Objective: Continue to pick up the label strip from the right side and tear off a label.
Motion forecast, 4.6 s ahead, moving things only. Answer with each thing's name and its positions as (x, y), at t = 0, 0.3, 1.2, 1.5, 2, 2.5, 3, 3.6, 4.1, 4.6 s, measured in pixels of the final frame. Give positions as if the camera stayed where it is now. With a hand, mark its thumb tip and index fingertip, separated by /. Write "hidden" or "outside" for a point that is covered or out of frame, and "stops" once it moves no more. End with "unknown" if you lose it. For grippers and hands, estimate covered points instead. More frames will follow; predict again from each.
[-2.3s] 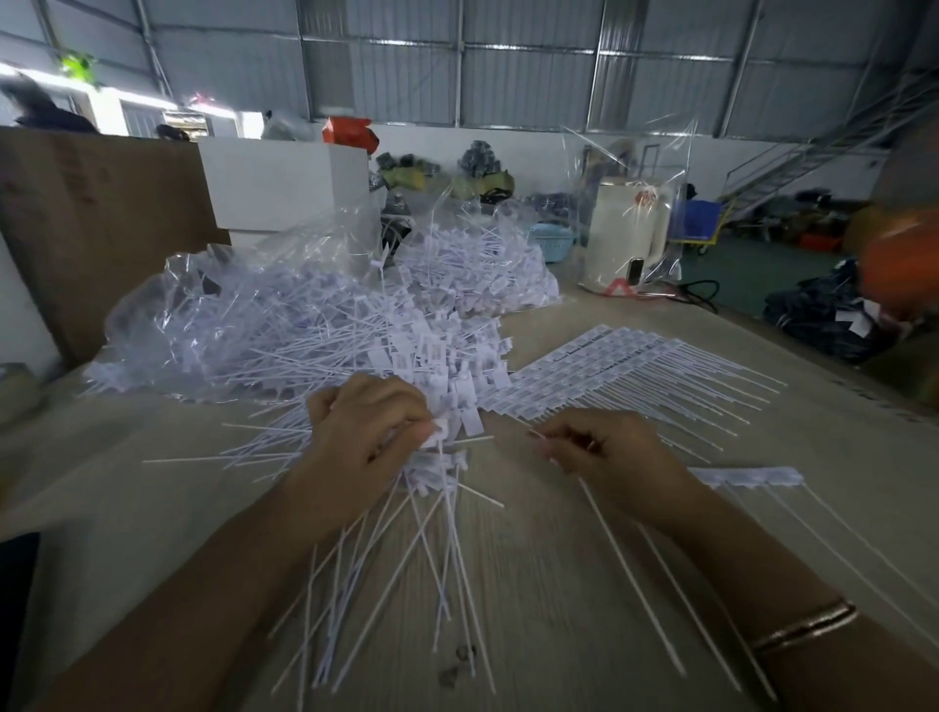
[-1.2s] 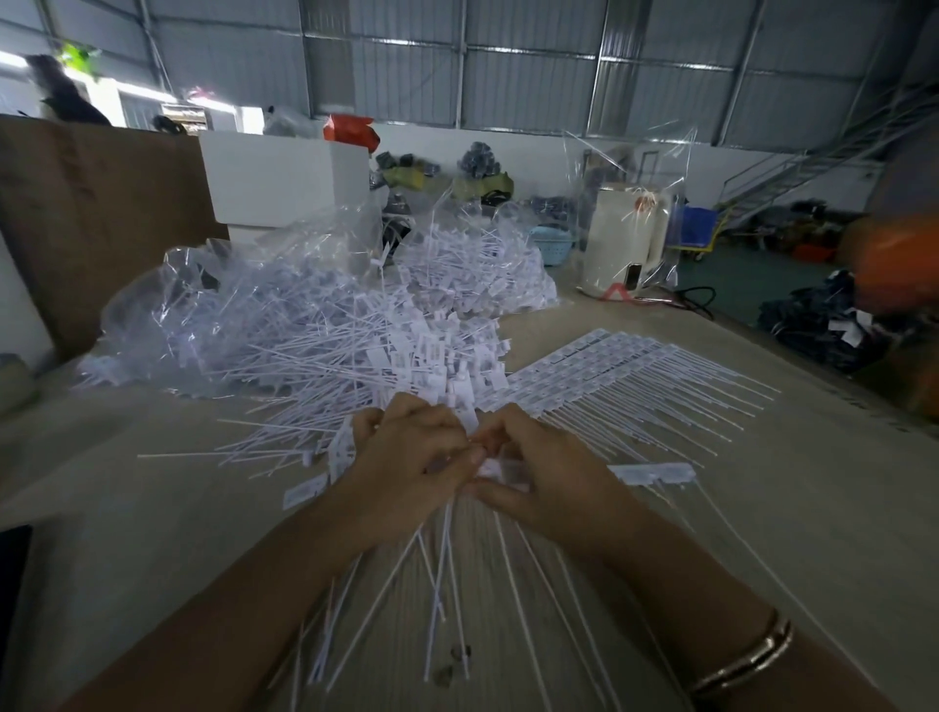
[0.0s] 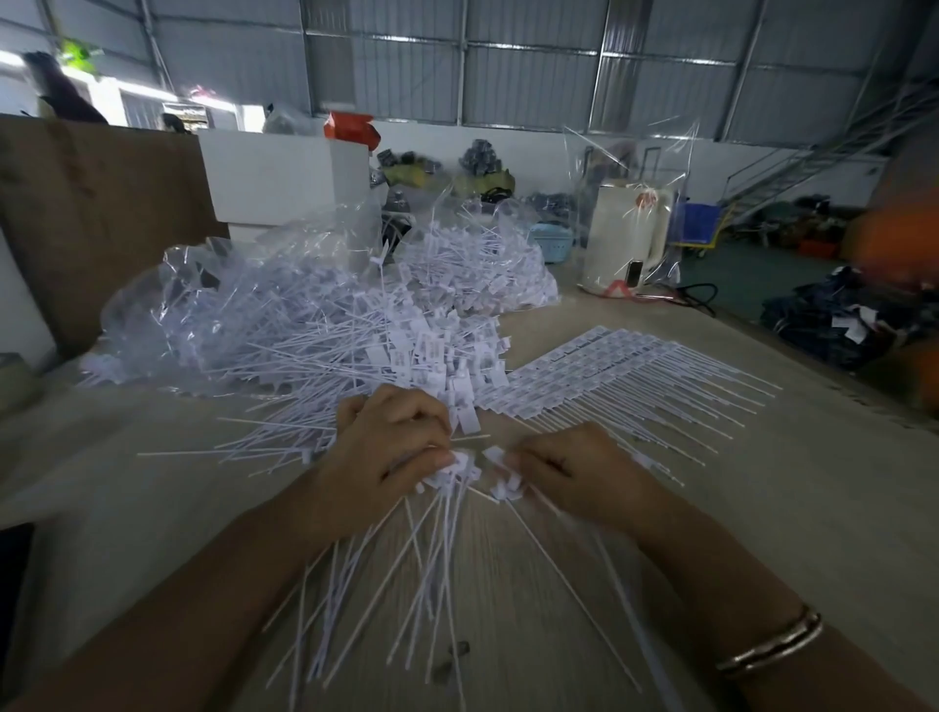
white plastic label strip: (565, 461) (541, 452) (543, 475) (516, 453) (500, 452) (524, 452) (490, 450) hidden hidden hidden
bunch of white plastic labels: (433, 492) (438, 503) (437, 493) (434, 501) (433, 501) (435, 496) (436, 502) (426, 485) (419, 517) (409, 445)
left hand: (450, 444)/(449, 455) (463, 418)/(474, 429) (451, 444)/(461, 447) (455, 422)/(463, 429) (452, 433)/(454, 442) (428, 410)/(437, 394) (461, 440)/(460, 453) (408, 383)/(391, 390) (456, 496)/(385, 502) (349, 518)/(347, 506)
right hand: (508, 456)/(509, 477) (474, 463)/(477, 442) (530, 463)/(522, 471) (484, 466)/(490, 445) (504, 456)/(490, 440) (509, 462)/(504, 440) (496, 455)/(486, 446) (459, 438)/(456, 458) (466, 467)/(461, 533) (515, 444)/(500, 487)

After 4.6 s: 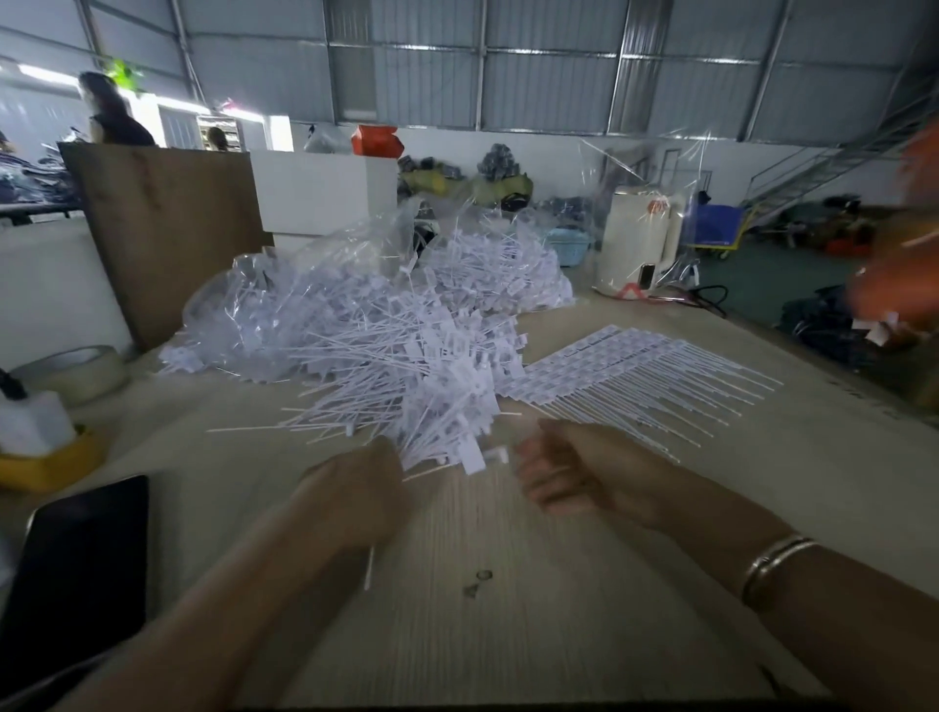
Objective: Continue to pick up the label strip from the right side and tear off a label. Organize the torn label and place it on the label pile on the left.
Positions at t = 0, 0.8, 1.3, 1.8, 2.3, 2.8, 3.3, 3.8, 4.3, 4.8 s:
white plastic label strip: hidden hidden hidden hidden hidden (637, 380) (649, 289) (652, 375) (654, 467) (650, 467)
pile of loose white labels: (423, 370) (440, 359) (428, 364) stops
left hand: (394, 478)/(391, 469) (414, 336)/(417, 299) (418, 331)/(421, 302) (479, 335)/(485, 313) (522, 414)/(526, 381) (588, 405)/(584, 378) (603, 403)/(595, 383) (536, 390)/(543, 367) (479, 441)/(471, 450) (482, 451)/(474, 448)
right hand: (531, 420)/(518, 455) (526, 391)/(513, 408) (451, 317)/(461, 281) (582, 331)/(565, 334) (584, 392)/(573, 388) (652, 357)/(644, 346) (656, 306)/(623, 287) (538, 384)/(522, 366) (488, 454)/(479, 432) (493, 450)/(496, 465)

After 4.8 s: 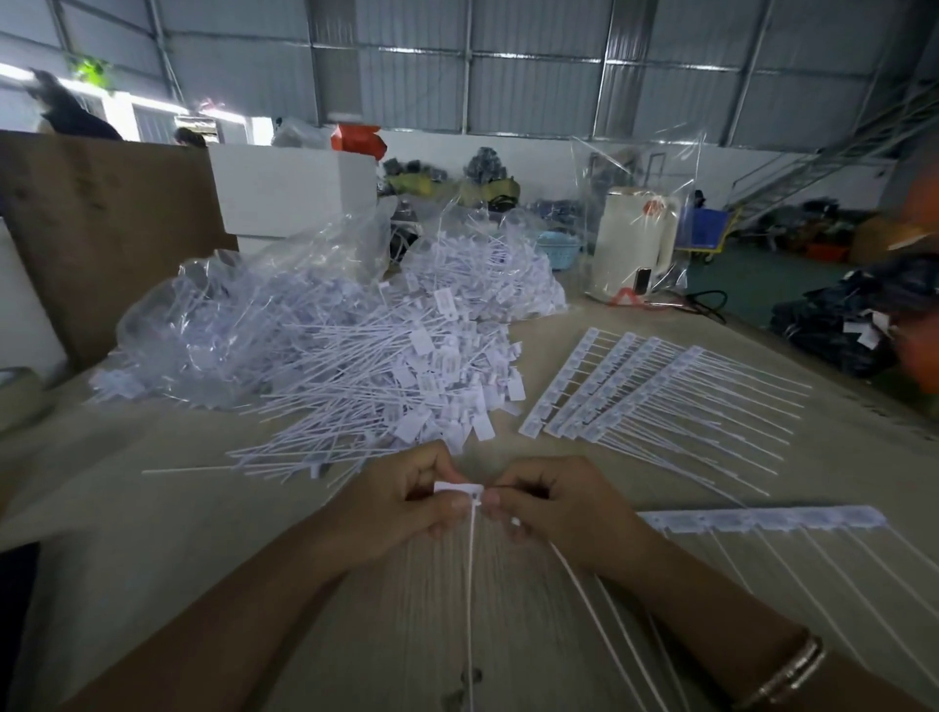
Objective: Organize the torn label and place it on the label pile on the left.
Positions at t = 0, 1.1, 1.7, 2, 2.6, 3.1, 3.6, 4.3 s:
white plastic label strip: (675, 520) (647, 485) (628, 496) (637, 494) (621, 494) (642, 487) (622, 486) (565, 484)
bunch of white plastic labels: hidden (434, 507) (408, 559) (426, 532) (439, 531) (442, 510) (440, 505) (432, 523)
left hand: (468, 497)/(458, 494) (465, 467)/(461, 486) (477, 474)/(464, 493) (467, 477)/(454, 485) (482, 472)/(472, 496) (466, 469)/(456, 480) (447, 443)/(460, 439) (475, 477)/(462, 482)
right hand: (481, 497)/(486, 516) (489, 467)/(492, 490) (455, 488)/(464, 460) (485, 487)/(489, 483) (457, 489)/(466, 451) (491, 468)/(503, 491) (481, 486)/(485, 451) (495, 479)/(486, 470)

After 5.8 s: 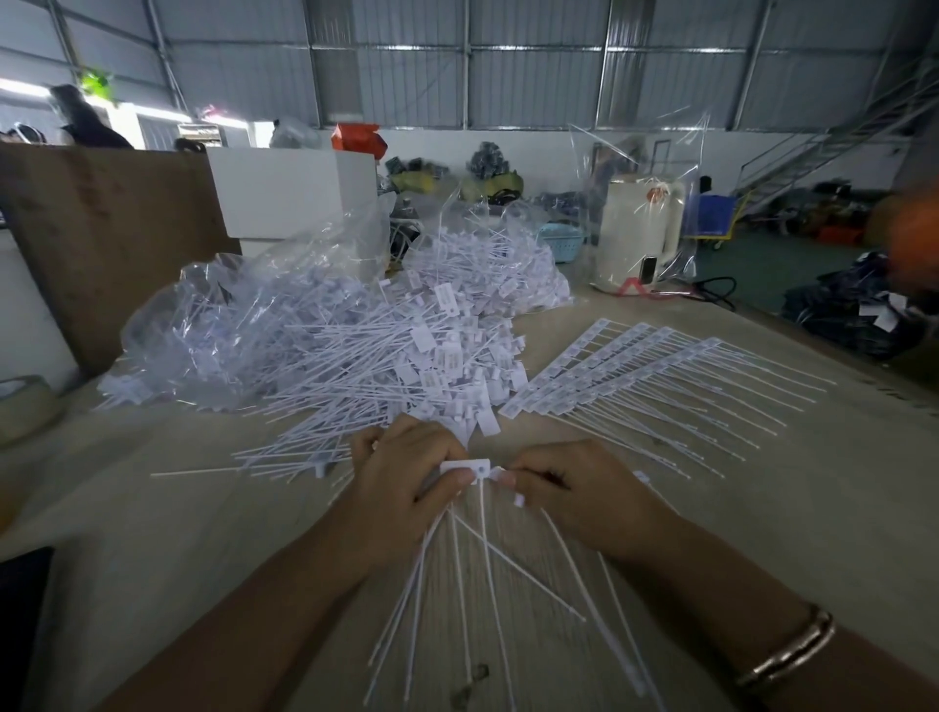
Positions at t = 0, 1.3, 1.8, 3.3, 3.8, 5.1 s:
white plastic label strip: (550, 479) (528, 474) (508, 473) (492, 471) (554, 447) (502, 471)
bunch of white plastic labels: (445, 517) (452, 520) (449, 517) (449, 518) (453, 498) (452, 517)
left hand: (471, 467)/(462, 480) (478, 469)/(458, 485) (477, 458)/(463, 471) (470, 463)/(460, 477) (449, 439)/(451, 457) (481, 460)/(470, 474)
right hand: (496, 469)/(513, 497) (494, 475)/(485, 466) (498, 456)/(490, 486) (486, 480)/(481, 473) (523, 435)/(515, 444) (495, 471)/(494, 494)

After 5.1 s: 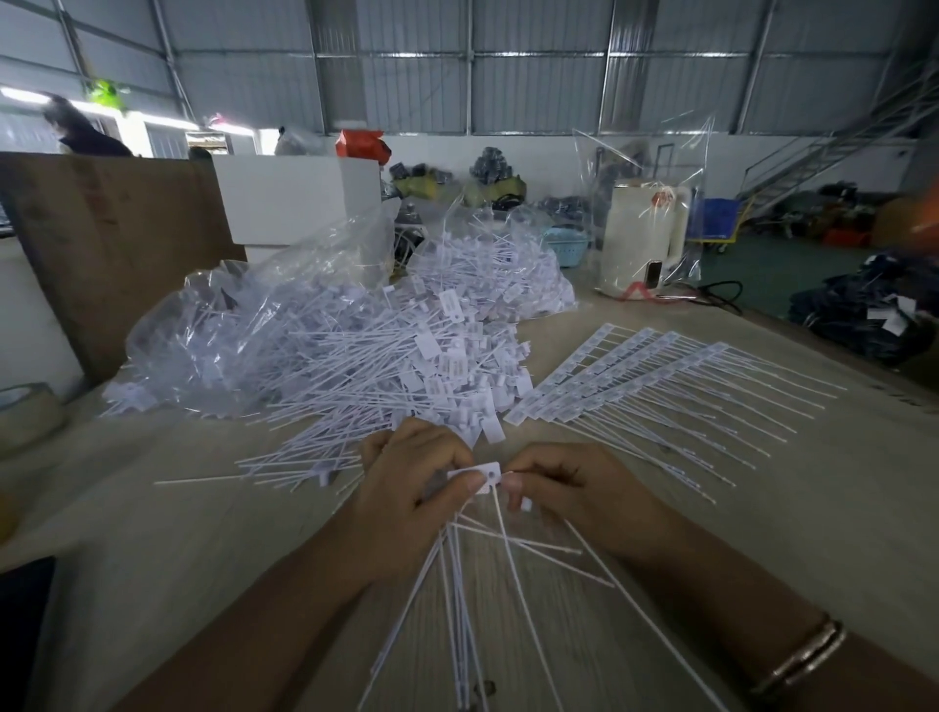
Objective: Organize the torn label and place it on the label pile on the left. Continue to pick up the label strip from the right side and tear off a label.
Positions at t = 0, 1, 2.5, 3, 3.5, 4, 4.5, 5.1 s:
white plastic label strip: (650, 379) (650, 379) (650, 379) (614, 376) (737, 253) (693, 465) (666, 499) (658, 498)
left hand: (485, 471)/(474, 484) (502, 539)/(429, 538) (549, 492)/(563, 473) (544, 504)/(563, 489) (543, 496)/(557, 483) (487, 475)/(477, 482) (485, 512)/(458, 521) (479, 499)/(461, 509)
right hand: (499, 481)/(498, 505) (505, 538)/(470, 571) (589, 417)/(571, 419) (602, 391)/(594, 386) (611, 302)/(597, 306) (510, 465)/(495, 460) (483, 514)/(481, 496) (491, 485)/(494, 515)

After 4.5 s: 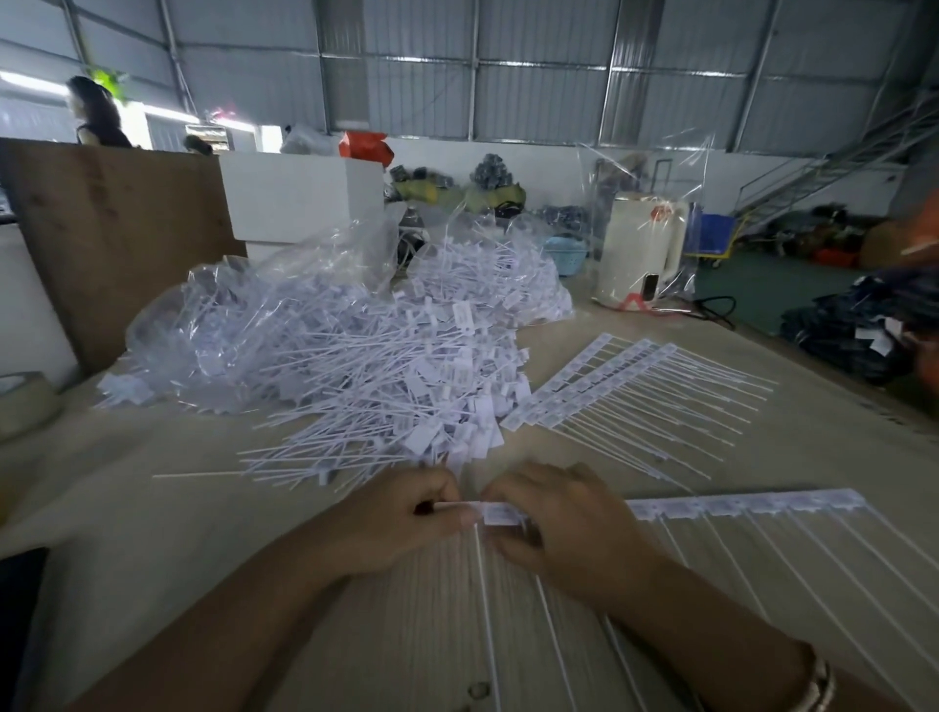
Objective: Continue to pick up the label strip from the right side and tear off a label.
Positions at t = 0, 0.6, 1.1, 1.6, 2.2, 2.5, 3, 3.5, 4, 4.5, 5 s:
white plastic label strip: (668, 508) (660, 507) (688, 501) (666, 504) (667, 511) (666, 507) (665, 509) (640, 494) (609, 480) (628, 500) (575, 477)
bunch of white plastic labels: hidden hidden (463, 510) (459, 536) (447, 530) (468, 500) (461, 519) (453, 530) (455, 533) (454, 526) (455, 517)
left hand: (486, 516)/(458, 525) (479, 503)/(462, 512) (474, 508)/(450, 523) (502, 483)/(496, 511) (496, 494)/(479, 501) (472, 473)/(463, 497) (464, 486)/(460, 496) (479, 472)/(453, 499) (494, 475)/(479, 496) (475, 458)/(476, 463) (454, 448)/(453, 460)
right hand: (483, 518)/(481, 500) (492, 490)/(494, 519) (528, 466)/(516, 471) (471, 515)/(476, 464) (502, 490)/(511, 519) (507, 469)/(500, 490) (499, 498)/(505, 481) (504, 507)/(501, 491) (506, 480)/(495, 500) (474, 499)/(469, 446) (489, 456)/(487, 386)

